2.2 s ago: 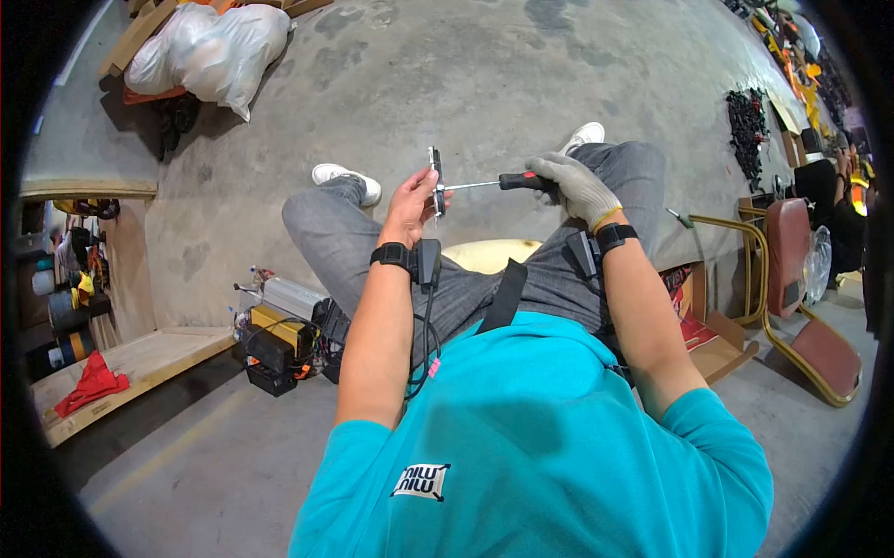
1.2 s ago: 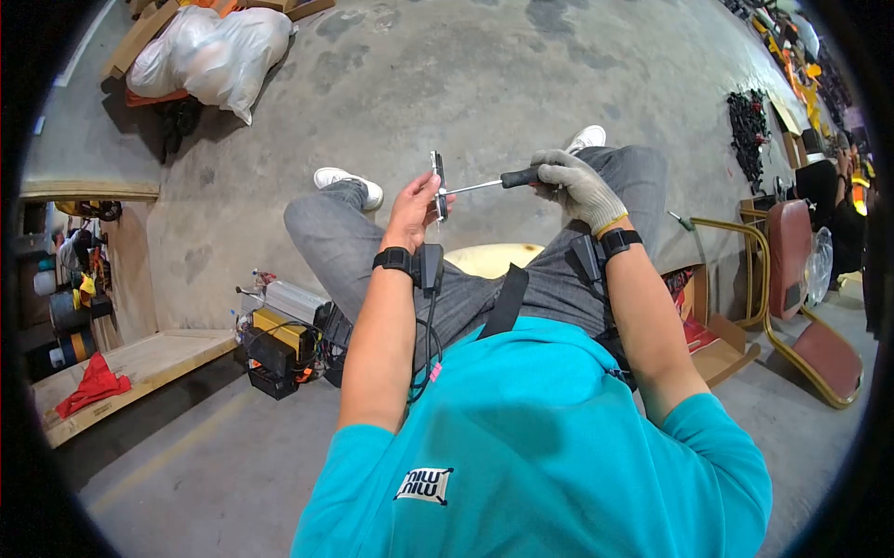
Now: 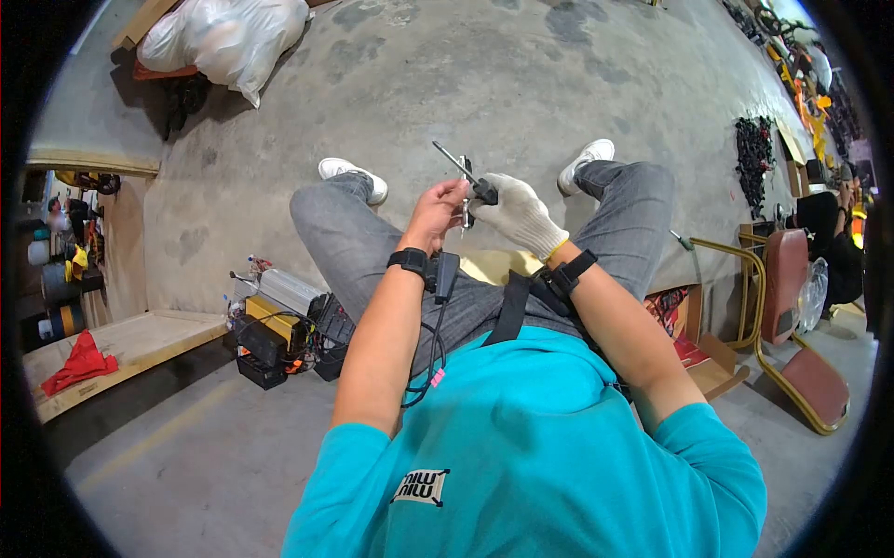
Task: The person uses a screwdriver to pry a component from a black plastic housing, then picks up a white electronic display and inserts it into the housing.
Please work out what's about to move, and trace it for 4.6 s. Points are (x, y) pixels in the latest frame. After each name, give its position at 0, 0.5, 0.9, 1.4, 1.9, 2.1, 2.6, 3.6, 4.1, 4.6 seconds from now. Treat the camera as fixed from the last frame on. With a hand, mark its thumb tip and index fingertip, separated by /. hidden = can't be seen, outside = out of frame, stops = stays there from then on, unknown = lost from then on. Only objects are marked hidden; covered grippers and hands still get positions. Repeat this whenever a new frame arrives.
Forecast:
screwdriver with black and red handle: (476, 186) (472, 190) (462, 193) (465, 201) (511, 171) (522, 171) (544, 178) (542, 183) stops
black plastic display housing with cable: (465, 195) (468, 196) (462, 200) (461, 205) (465, 192) (463, 190) (458, 178) stops
left hand: (466, 181)/(468, 183) (466, 193)/(465, 186) (464, 191)/(467, 192) (457, 189)/(466, 195) (457, 178)/(463, 175) (456, 179)/(461, 172) (452, 183)/(454, 160) (464, 191)/(454, 158) stops
right hand: (474, 204)/(480, 194) (475, 210)/(477, 193) (473, 206)/(476, 193) (475, 217)/(475, 201) (510, 200)/(507, 185) (528, 204)/(523, 175) (580, 182)/(572, 168) (582, 164)/(573, 169) (580, 167)/(569, 174) (580, 164)/(566, 164)

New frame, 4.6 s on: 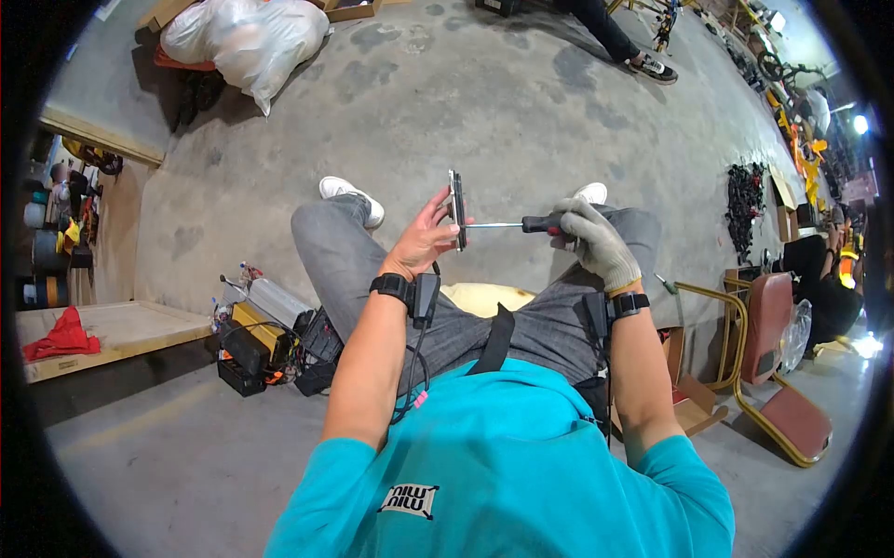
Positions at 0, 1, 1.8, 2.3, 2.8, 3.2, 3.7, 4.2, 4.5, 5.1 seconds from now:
screwdriver with black and red handle: (529, 225) (530, 231) (529, 232) (530, 228) (532, 225) (531, 228) (529, 233) (536, 223) (568, 184) (548, 244)
black plastic display housing with cable: (457, 209) (460, 212) (459, 213) (459, 213) (460, 214) (460, 215) (460, 215) (459, 216) (467, 216) (500, 244)
left hand: (459, 229)/(451, 187) (461, 229)/(454, 189) (461, 228)/(453, 190) (460, 228)/(452, 192) (462, 229)/(453, 192) (461, 229)/(453, 193) (461, 230)/(454, 193) (457, 227)/(452, 195) (458, 220)/(467, 200) (489, 240)/(508, 229)
right hand: (571, 207)/(558, 207) (562, 225)/(552, 227) (561, 229)/(552, 225) (568, 214)/(559, 213) (574, 212)/(559, 211) (573, 211)/(560, 209) (560, 225)/(552, 220) (571, 218)/(563, 213) (589, 203)/(570, 200) (534, 224)/(513, 232)

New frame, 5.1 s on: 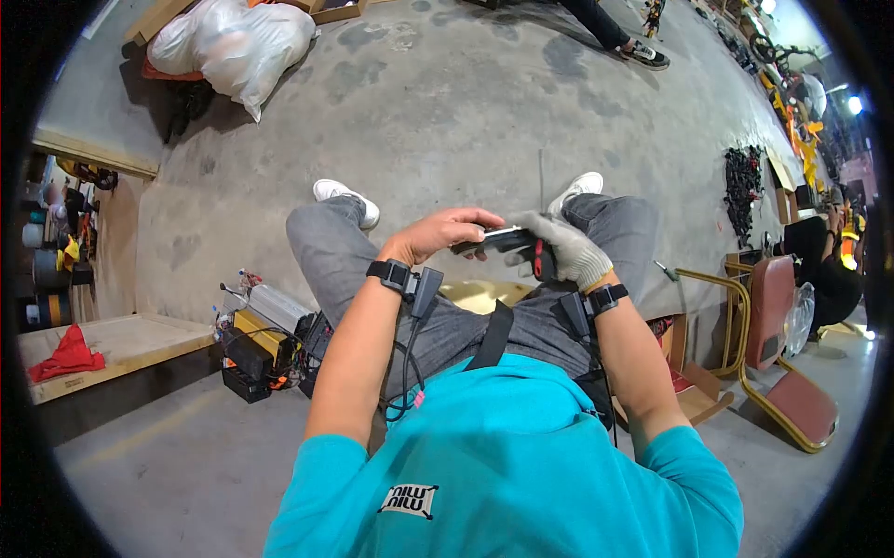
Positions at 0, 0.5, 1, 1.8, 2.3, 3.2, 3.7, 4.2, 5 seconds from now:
screwdriver with black and red handle: (542, 237) (547, 220) (555, 212) (513, 237) (512, 233) stops
black plastic display housing with cable: (493, 240) (505, 230) (506, 203) (480, 226) (484, 220) (491, 214) stops
left hand: (482, 236)/(501, 224) (492, 227)/(496, 201) (473, 201)/(470, 201) (470, 196)/(475, 202) (471, 194)/(474, 200) (483, 208)/(480, 205) (482, 209)/(477, 206) (484, 209)/(480, 204) (485, 216)/(479, 214)
right hand: (527, 218)/(507, 226) (526, 224)/(517, 225) (537, 202)/(526, 205) (497, 250)/(497, 250) (496, 247)/(497, 251) (496, 245)/(499, 238) stops

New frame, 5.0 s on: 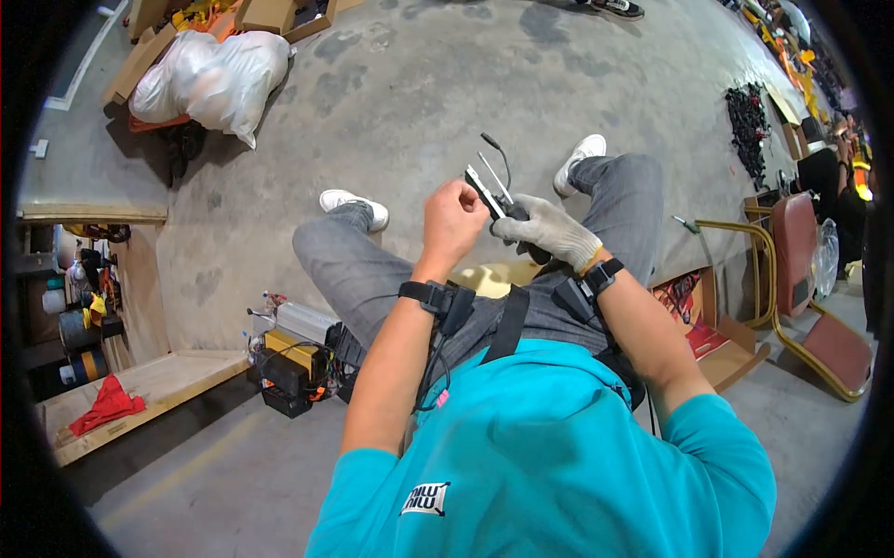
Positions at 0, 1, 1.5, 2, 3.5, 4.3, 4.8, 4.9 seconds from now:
screwdriver with black and red handle: (514, 208) (530, 194) (531, 192) (519, 207) (541, 178) (522, 182) (523, 193) (519, 196)
black plastic display housing with cable: (486, 198) (509, 182) (509, 179) (493, 206) (435, 187) stops
left hand: (481, 201)/(475, 199) (447, 208)/(447, 200) (436, 195)/(436, 192) (470, 185)/(470, 161) (427, 195)/(445, 193) (422, 197)/(436, 199) (428, 200)/(439, 202) (430, 201)/(441, 201)
right hand: (498, 229)/(504, 222) (512, 197)/(513, 212) (515, 190)/(511, 206) (514, 212)/(499, 219) (535, 182)/(528, 175) (555, 181)/(545, 173) (556, 176)/(548, 172) (553, 182)/(545, 178)

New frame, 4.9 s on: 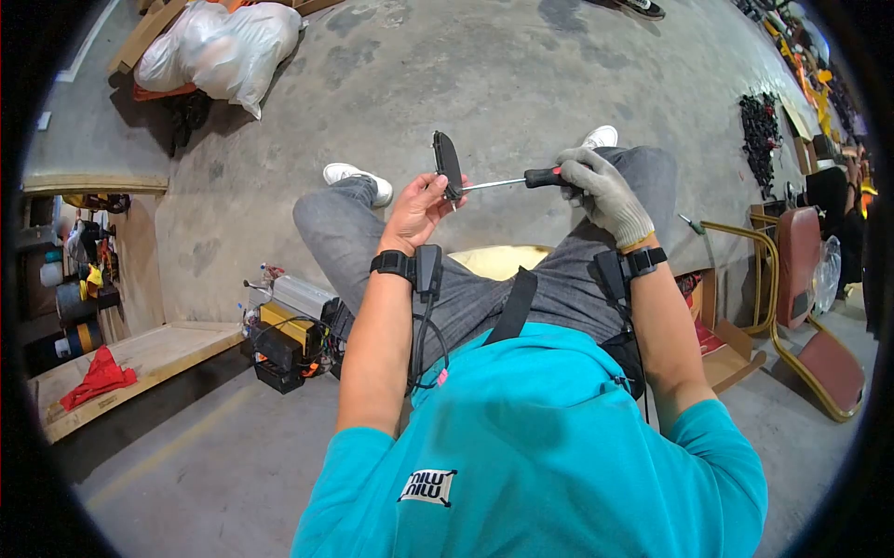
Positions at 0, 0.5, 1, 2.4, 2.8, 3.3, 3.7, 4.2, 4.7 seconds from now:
black plastic display housing with cable: (447, 167) (454, 171) (453, 172) (458, 184) stops
left hand: (440, 176)/(451, 177) (445, 178)/(457, 181) (448, 179)/(453, 183) (454, 184)/(453, 191) (455, 185)/(454, 192) (458, 189)/(457, 200) stops
right hand: (567, 165)/(560, 161) (564, 169)/(557, 161) (561, 168)/(556, 168) (560, 186)/(552, 184) (560, 178)/(552, 179) (563, 179)/(552, 183) (563, 173)/(552, 173) (559, 183)/(553, 183) (559, 178)/(552, 184)

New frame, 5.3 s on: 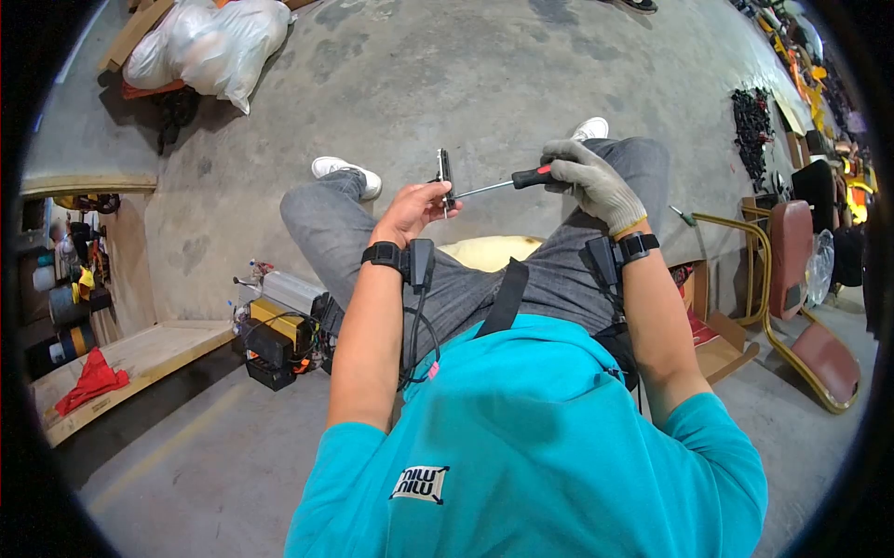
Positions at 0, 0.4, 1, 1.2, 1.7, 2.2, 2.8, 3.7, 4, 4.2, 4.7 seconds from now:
screwdriver with black and red handle: (520, 179) (520, 180) (520, 184) (519, 178) (520, 182) (520, 178) (529, 148) (449, 153) stops
right hand: (559, 149)/(548, 151) (557, 157)/(546, 152) (548, 174)/(544, 173) (556, 160)/(546, 151) (549, 164)/(541, 163) (553, 170)/(545, 160) (554, 155)/(539, 145) (460, 191)/(456, 179) stops

